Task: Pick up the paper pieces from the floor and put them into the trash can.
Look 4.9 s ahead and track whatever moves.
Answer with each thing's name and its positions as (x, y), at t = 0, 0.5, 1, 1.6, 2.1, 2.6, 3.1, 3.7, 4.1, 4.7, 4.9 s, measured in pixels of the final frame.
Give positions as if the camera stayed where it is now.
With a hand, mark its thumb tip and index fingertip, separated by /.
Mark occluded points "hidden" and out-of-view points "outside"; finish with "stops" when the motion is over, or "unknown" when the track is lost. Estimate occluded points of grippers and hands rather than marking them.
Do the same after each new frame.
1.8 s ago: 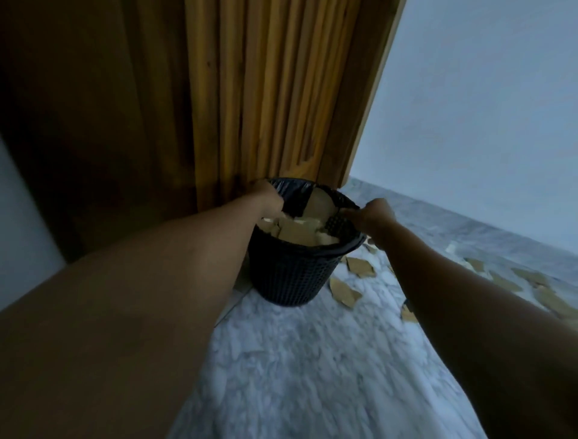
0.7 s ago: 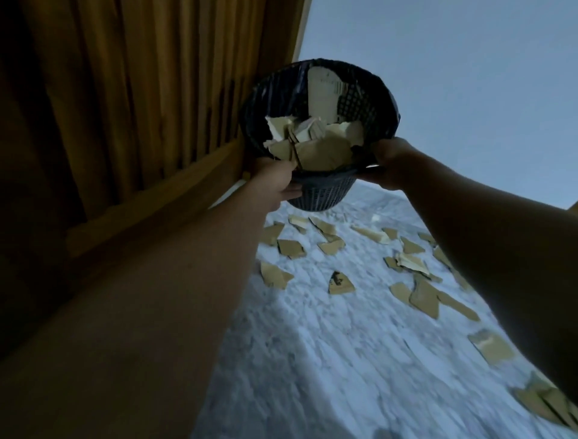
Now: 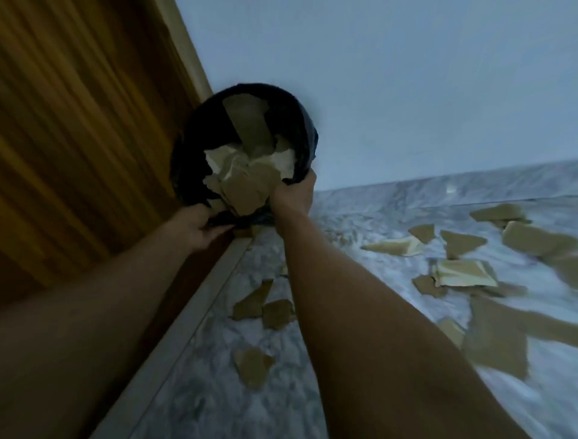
black mesh trash can: (245, 154) (310, 176) (307, 202) (299, 202) stops
bunch of small brown cardboard scraps: (253, 367) (253, 367) (253, 367) (253, 367) (290, 323) (291, 328) (258, 309) (292, 287) (303, 277) (298, 292) (301, 298)
cardboard scraps with black print: (341, 353) (341, 353) (341, 353) (337, 351) (326, 304) (324, 316) (324, 304) (319, 282) (329, 268) (325, 278) (324, 286)
left hand: (214, 217)/(221, 214) (276, 219)/(274, 213) (287, 201)/(286, 203) (275, 343)/(270, 346) (290, 318)/(287, 307) (281, 336)/(279, 315) (257, 303)/(246, 295) (286, 297)/(287, 279) (301, 280)/(297, 261) (296, 293)/(279, 275) (297, 300)/(288, 285)
right hand: (279, 181)/(299, 167) (336, 215)/(352, 197) (331, 212)/(338, 199) (324, 361)/(345, 321) (312, 295)/(331, 291) (315, 311)/(314, 302) (315, 292)/(325, 282) (315, 278)/(325, 279) (321, 266)/(333, 264) (314, 280)/(326, 274) (314, 288)/(324, 282)

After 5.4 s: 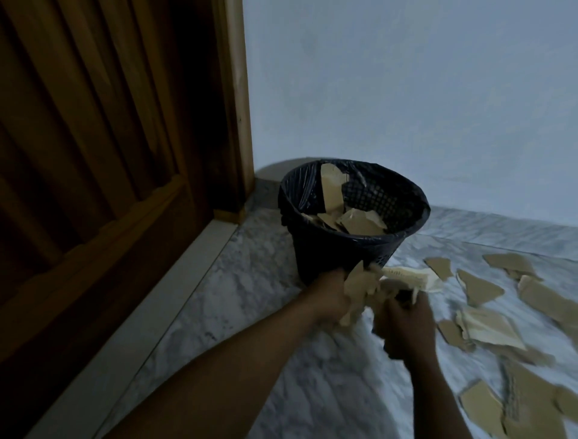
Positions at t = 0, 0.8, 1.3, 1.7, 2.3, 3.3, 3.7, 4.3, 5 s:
black mesh trash can: (350, 220) (349, 229) (382, 219) outside outside outside outside stops
cardboard scraps with black print: (394, 297) (360, 224) (360, 224) (360, 224) (360, 224) hidden hidden hidden hidden
bunch of large brown cardboard pieces: (531, 403) (531, 403) (531, 403) (531, 403) (531, 403) (531, 403) (531, 403) outside outside
left hand: (352, 299)/(348, 283) (333, 180)/(296, 175) (344, 188)/(343, 191) outside outside outside outside outside outside
right hand: (391, 299)/(393, 294) (390, 190)/(426, 189) (451, 200)/(441, 197) outside outside outside outside outside outside

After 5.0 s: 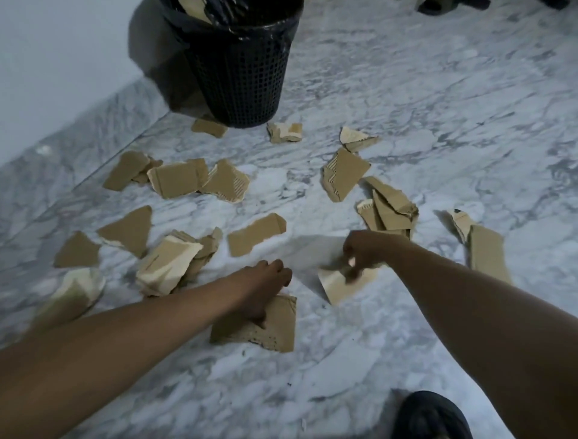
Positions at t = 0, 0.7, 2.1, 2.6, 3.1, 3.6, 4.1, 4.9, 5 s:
bunch of large brown cardboard pieces: (260, 324) (254, 317) (263, 261) (176, 277) (184, 250) (87, 328) (102, 324) (204, 197) (207, 140)
bunch of corrugated cardboard pieces: (345, 281) (316, 251) (333, 235) (262, 220) (251, 212) (174, 278) (165, 288) (243, 161) (248, 101)
left hand: (265, 327)/(282, 283) (270, 313)/(276, 286) (269, 238)/(252, 234) (178, 256)/(161, 252) (174, 234)/(163, 223) (70, 323)/(60, 292) (88, 315)/(65, 295) (183, 183)/(167, 168) (176, 113)/(164, 99)
right hand: (346, 282)/(351, 263) (316, 262)/(326, 245) (332, 231)/(337, 222) (257, 219)/(270, 207) (236, 205)/(246, 208) (154, 279)/(183, 262) (151, 293)/(169, 271) (231, 157)/(242, 146) (244, 87)/(251, 69)

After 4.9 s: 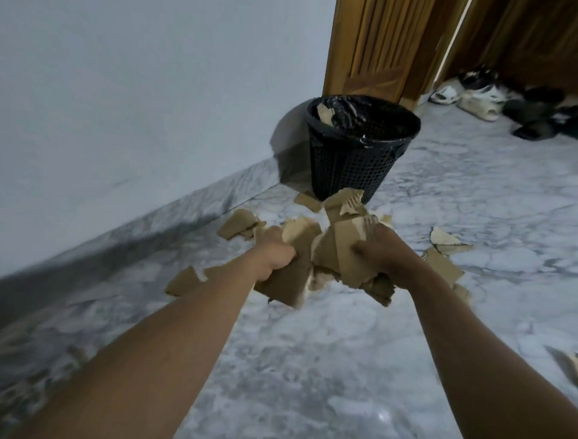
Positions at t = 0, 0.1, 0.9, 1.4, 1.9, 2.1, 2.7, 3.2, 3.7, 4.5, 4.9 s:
bunch of large brown cardboard pieces: (291, 261) (308, 213) (342, 97) (330, 121) stops
bunch of corrugated cardboard pieces: (350, 244) (370, 197) (377, 94) hidden hidden hidden hidden hidden hidden hidden hidden
bunch of torn cardboard pieces: (461, 294) (461, 294) (461, 294) (461, 294) (461, 294) (470, 298) (452, 298) (444, 293) (433, 273) (396, 275) (333, 252)
cardboard stack with long rectangular piece: outside outside outside outside outside outside (572, 372) (499, 317) (445, 242) (416, 246) (394, 263)
left hand: (297, 252)/(284, 234) (312, 197)/(303, 184) (372, 68)/(350, 82) (427, 95)/(416, 104) (500, 309)/(470, 293) (488, 328)/(461, 302) (465, 297)/(438, 283) (447, 289)/(429, 281) (438, 287)/(409, 239) (396, 269)/(365, 243) (341, 226)/(326, 247)
right hand: (348, 241)/(357, 233) (377, 190)/(383, 177) (400, 69)/(392, 83) (457, 111)/(452, 116) outside outside outside (500, 312)/(501, 311) (443, 236)/(450, 234) (412, 236)/(413, 234) (394, 254)/(400, 256)

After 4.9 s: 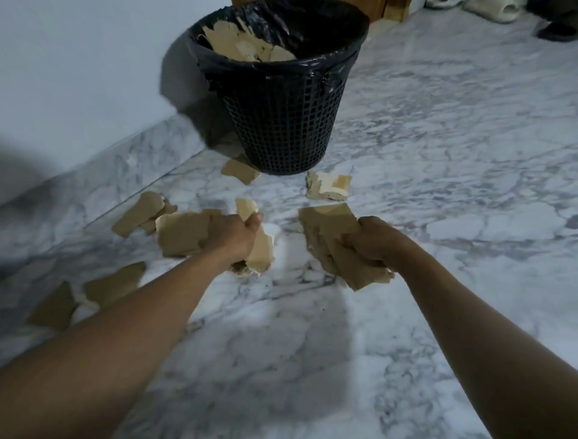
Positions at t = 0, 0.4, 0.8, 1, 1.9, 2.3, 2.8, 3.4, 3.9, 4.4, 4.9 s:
bunch of torn cardboard pieces: (256, 243) (214, 250) (238, 262) (236, 261) (267, 299) (273, 316) (264, 259) (88, 286) (76, 310) (94, 292) (129, 300)
cardboard stack with long rectangular piece: (346, 246) (338, 249) (324, 195) (322, 197) (323, 252) (323, 252) (331, 247) (228, 243) (259, 280) (173, 247) (123, 204)
left hand: (260, 206)/(246, 236) (233, 237)/(204, 250) (256, 279)/(208, 218) (254, 278)/(200, 216) (268, 302)/(238, 268) (262, 315)/(246, 298) (262, 248)/(237, 236) (86, 289)/(74, 273) (69, 315)/(44, 304) (85, 299)/(87, 279) (123, 279)/(115, 263)
right hand: (340, 237)/(354, 236) (329, 246)/(354, 231) (314, 192)/(339, 178) (304, 197)/(334, 182) (307, 235)/(320, 247) (309, 237)/(319, 247) (321, 232)/(323, 243) (208, 232)/(229, 236) (242, 278)/(266, 243) (161, 247)/(189, 234) (108, 195)/(148, 205)

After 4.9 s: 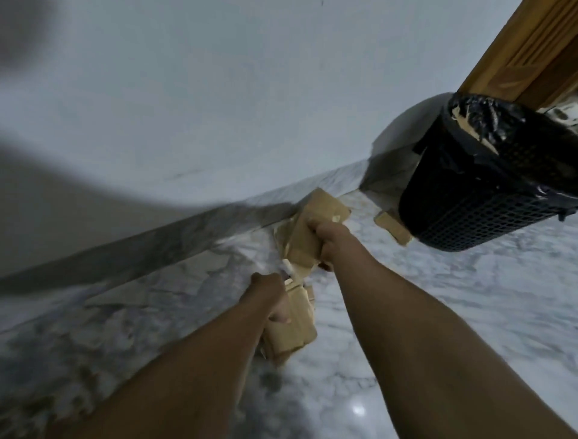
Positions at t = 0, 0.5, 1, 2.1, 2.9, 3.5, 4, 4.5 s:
bunch of torn cardboard pieces: (289, 323) (288, 318) (409, 230) (435, 284) outside (512, 135) (510, 148) (511, 148)
cardboard stack with long rectangular piece: (310, 231) (325, 237) (480, 296) (503, 318) outside (557, 158) (562, 162) (566, 152)
left hand: (292, 303)/(274, 278) (293, 299)/(276, 276) (404, 238)/(403, 226) (444, 284)/(421, 258) outside (545, 125)/(509, 109) (514, 145)/(498, 133) (520, 147)/(508, 146)
right hand: (300, 217)/(315, 233) (311, 230)/(319, 241) (468, 283)/(465, 290) (496, 302)/(508, 316) outside outside outside (529, 164)/(534, 172)

